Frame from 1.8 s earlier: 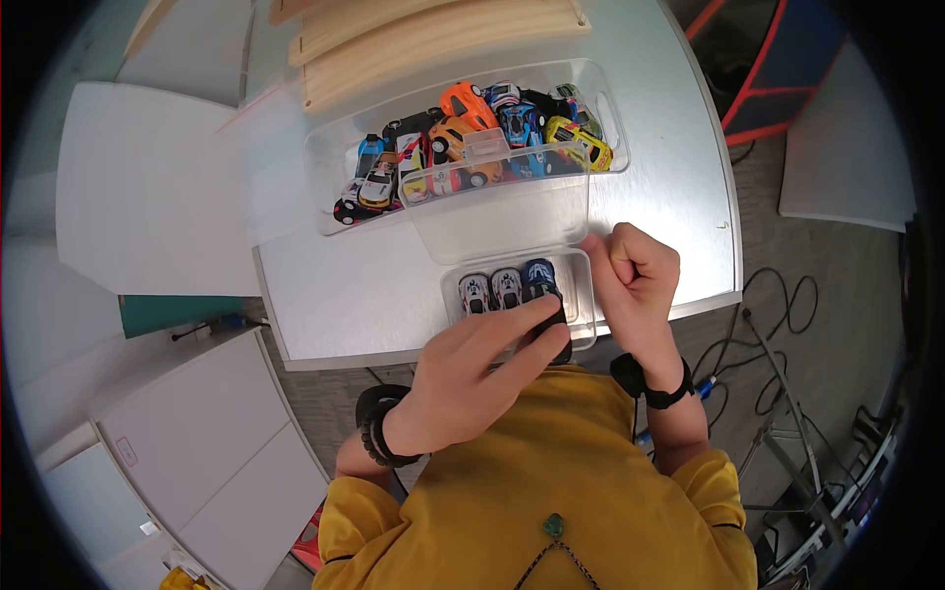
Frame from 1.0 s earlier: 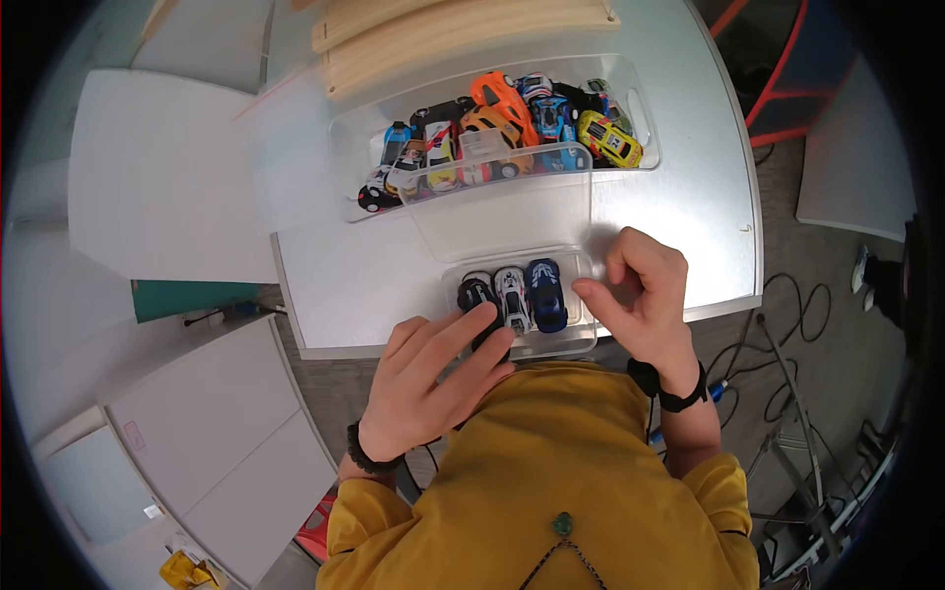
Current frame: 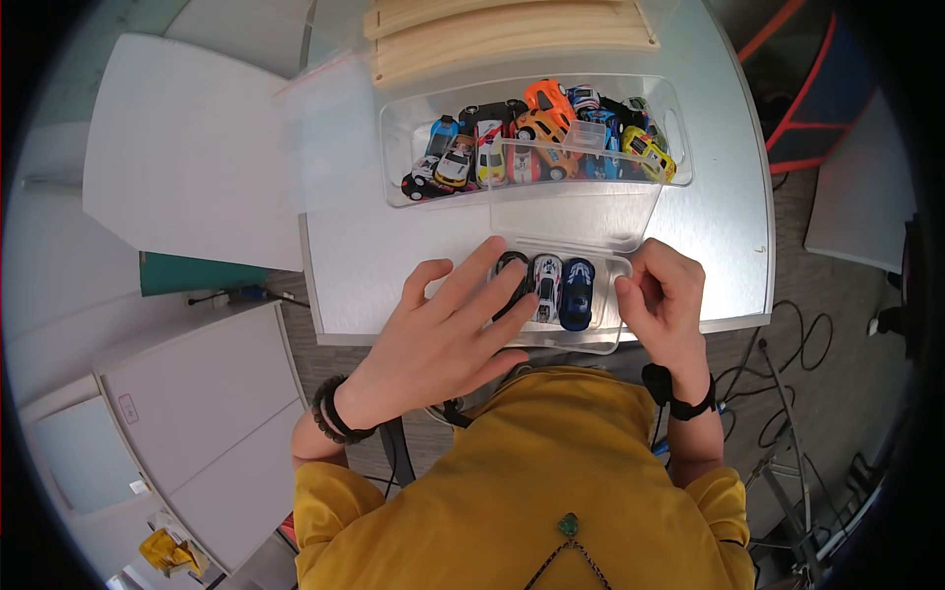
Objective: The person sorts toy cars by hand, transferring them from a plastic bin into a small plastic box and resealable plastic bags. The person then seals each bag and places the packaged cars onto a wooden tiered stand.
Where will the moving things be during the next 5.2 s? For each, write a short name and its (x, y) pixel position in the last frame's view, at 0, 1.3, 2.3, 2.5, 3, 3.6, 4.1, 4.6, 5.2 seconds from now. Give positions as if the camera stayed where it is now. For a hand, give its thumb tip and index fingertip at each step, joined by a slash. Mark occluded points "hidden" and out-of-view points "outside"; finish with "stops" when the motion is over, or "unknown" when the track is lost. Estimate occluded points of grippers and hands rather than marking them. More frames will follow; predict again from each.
black toy car: (511, 286) (507, 309) stops
amber-orange toy car: (546, 140) (546, 140) (546, 140) (546, 140) (546, 140) (546, 140) (536, 133) (579, 93) (553, 298)
left hand: (512, 355)/(530, 304) (532, 365)/(535, 294) (527, 364)/(529, 291) (525, 361)/(527, 288) (522, 357)/(515, 277) (527, 359)/(515, 276) (526, 357)/(515, 275) (524, 357)/(512, 273) (525, 358)/(500, 304)
right hand: (613, 280)/(640, 287) (640, 262)/(624, 237) (586, 128)/(548, 109) (583, 137)/(527, 105) (572, 122)/(548, 108) (581, 102)/(556, 95) (570, 142)/(528, 112) (595, 116)/(592, 72) (558, 323)/(556, 277)

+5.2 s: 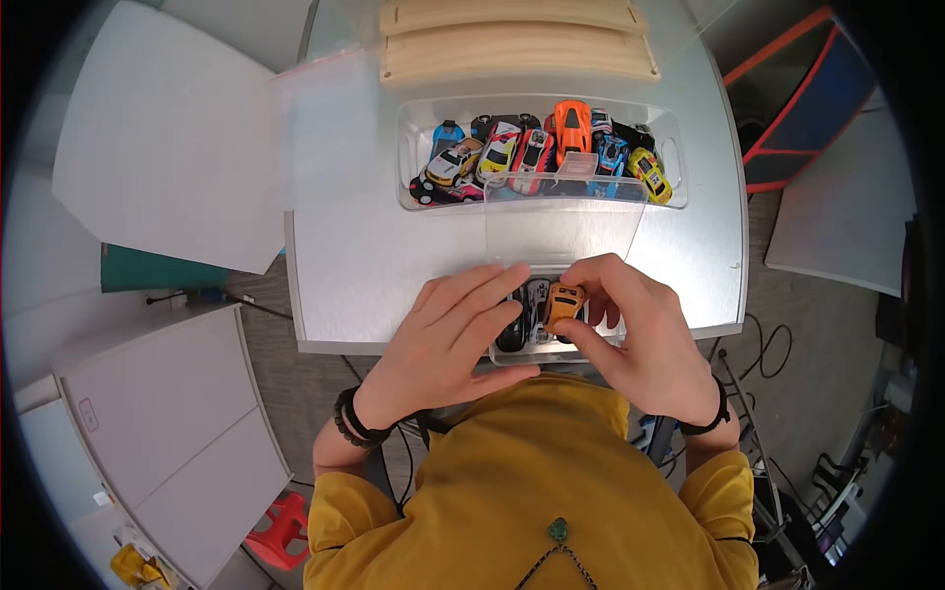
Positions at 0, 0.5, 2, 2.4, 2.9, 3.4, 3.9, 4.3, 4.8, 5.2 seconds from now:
amber-orange toy car: (563, 307) (592, 299) (541, 316) stops
right hand: (568, 331)/(570, 287) (593, 318)/(600, 273) (553, 343)/(554, 282) (564, 344)/(554, 281) (567, 347)/(556, 283) (564, 351)/(553, 285) (601, 312)/(591, 274) (592, 111)/(570, 99) (553, 144)/(526, 130) (559, 144)/(525, 135)

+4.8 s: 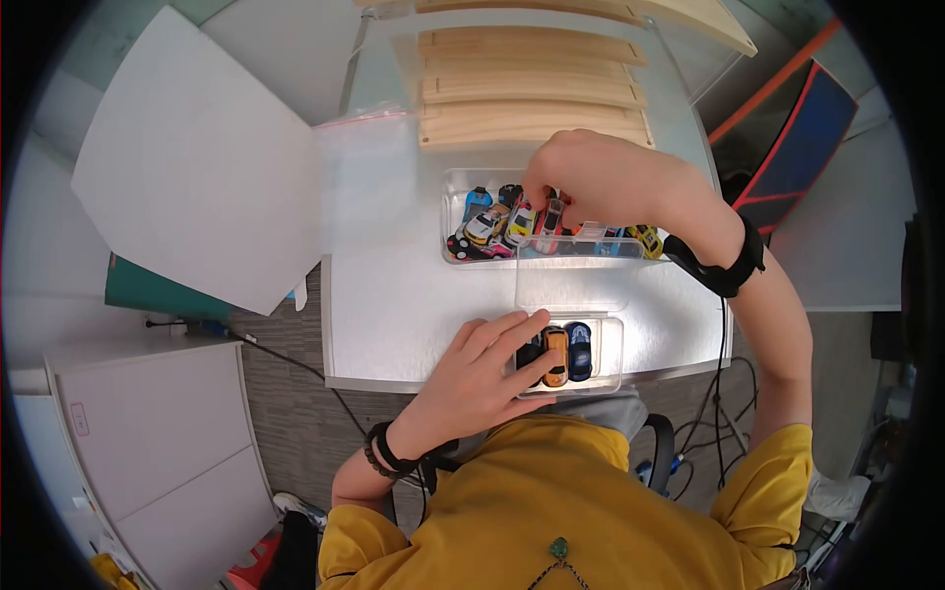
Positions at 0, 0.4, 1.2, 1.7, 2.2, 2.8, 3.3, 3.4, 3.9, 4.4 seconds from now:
amber-orange toy car: (555, 357) (555, 356) (558, 356) (560, 356) (560, 356) (560, 356) (560, 357) (560, 357) (588, 335) (588, 335)
red and silver toy car: (549, 220) (552, 223) (616, 142) (601, 351) (592, 353) (588, 355) (587, 356) (587, 356) (612, 337) (612, 337)
right hand: (572, 211)/(551, 199) (576, 211)/(549, 204) (643, 177)/(625, 133) (602, 378)/(602, 323) (588, 370)/(601, 321) (584, 371)/(597, 335) (596, 371)/(599, 332) (600, 369)/(601, 334) (633, 336)/(658, 371) (620, 336)/(640, 367)

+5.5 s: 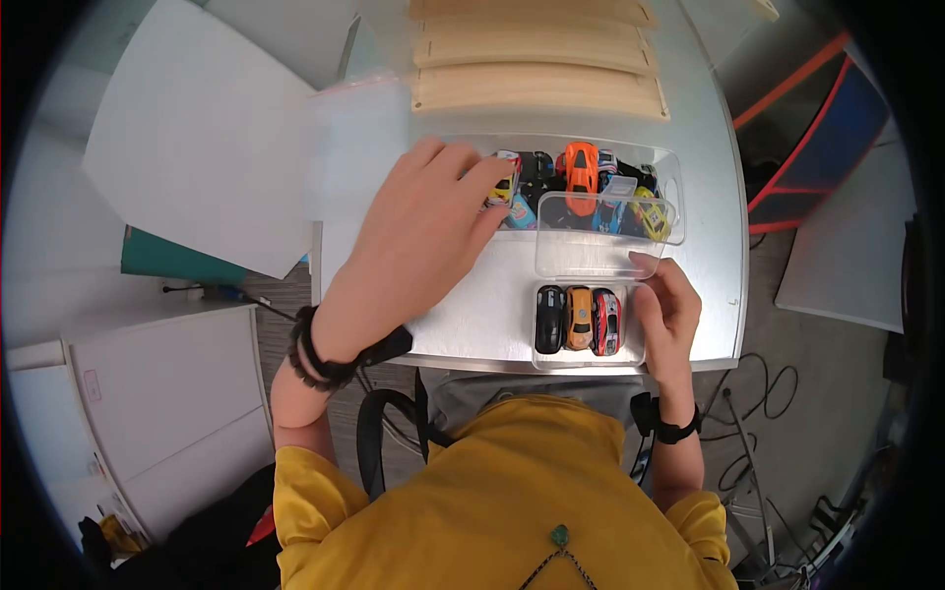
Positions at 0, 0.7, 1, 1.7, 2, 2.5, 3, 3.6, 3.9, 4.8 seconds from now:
white, yellow and red toy race car: (502, 178) (515, 179) (512, 134) (505, 138) (512, 144) (504, 139) (477, 110) (483, 115) (488, 112) (472, 119)
left hand: (497, 214)/(506, 175) (522, 189)/(530, 156) (515, 167)/(525, 96) (505, 153)/(507, 90) (505, 157)/(508, 95) (494, 154)/(511, 96) (470, 116)/(471, 72) (477, 123)/(471, 63) (482, 117)/(476, 65) (464, 119)/(474, 71)
right hand: (640, 288)/(633, 262) (637, 286)/(633, 276) stops

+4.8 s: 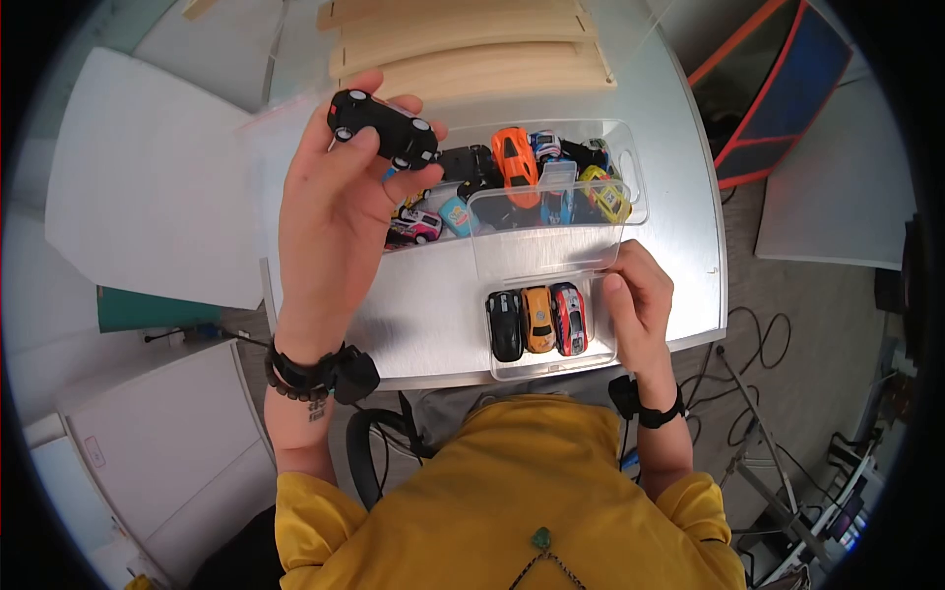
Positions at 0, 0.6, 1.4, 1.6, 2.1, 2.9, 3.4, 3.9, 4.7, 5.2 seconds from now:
white, yellow and red toy race car: (382, 130) (479, 317) (515, 348) (503, 319) stops
white and gold toy car: (402, 197) (402, 197) (402, 197) (402, 197) (402, 197) (402, 197) (402, 194) (441, 274) (544, 339) (580, 326)
left hand: (368, 134)/(379, 76) (436, 342)/(455, 281) (516, 369)/(551, 367) (505, 370)/(526, 357) (506, 376)/(510, 329) (388, 289)/(391, 259) (395, 215)/(390, 175) (429, 306)/(396, 229) (519, 370)/(516, 310) unknown
right hand: (605, 273)/(597, 269) (604, 275)/(595, 268) (601, 278)/(593, 271) (599, 278)/(592, 272) (599, 279)/(592, 272) (599, 277)/(597, 275) (599, 276)/(597, 275) (623, 278)/(619, 271) (563, 360)/(573, 312) (589, 352)/(610, 317)

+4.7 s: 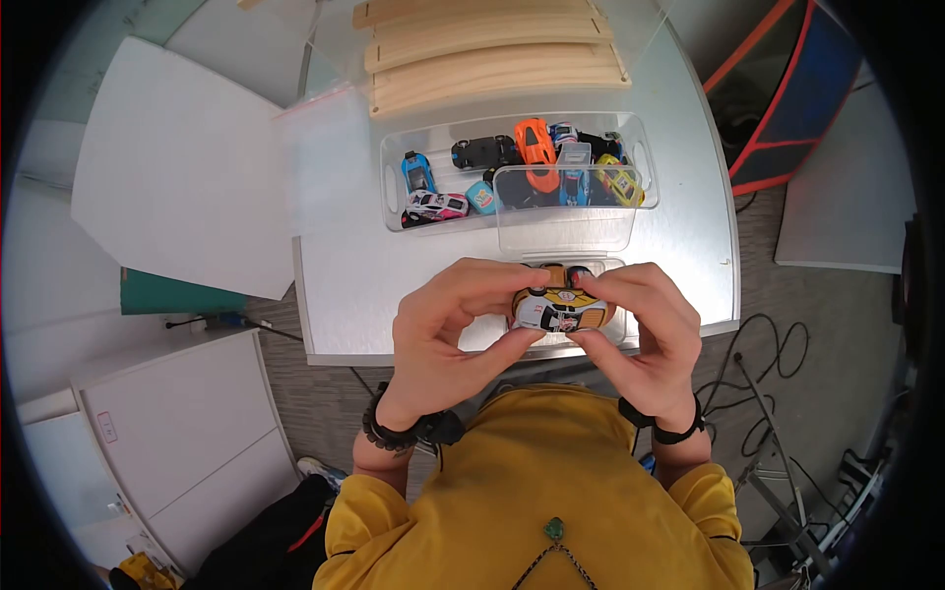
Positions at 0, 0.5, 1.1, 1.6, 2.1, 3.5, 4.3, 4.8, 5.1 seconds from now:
white and gold toy car: (561, 308) (596, 302) (584, 307) (560, 300) (556, 299) (553, 301) (553, 305) stops
left hand: (536, 336)/(535, 274) (372, 577)/outside (551, 446)/(527, 349) (549, 347)/(533, 269) (558, 358)/(542, 269) (550, 345)/(535, 280) (548, 334)/(540, 269) (551, 338)/(549, 278) (559, 352)/(560, 292)
right hand: (578, 330)/(588, 280) (604, 326)/(623, 289) (582, 335)/(612, 305) (548, 334)/(587, 313) (601, 317)/(595, 292) (560, 332)/(565, 271) (566, 329)/(559, 269) (569, 332)/(561, 268) (599, 323)/(588, 280)

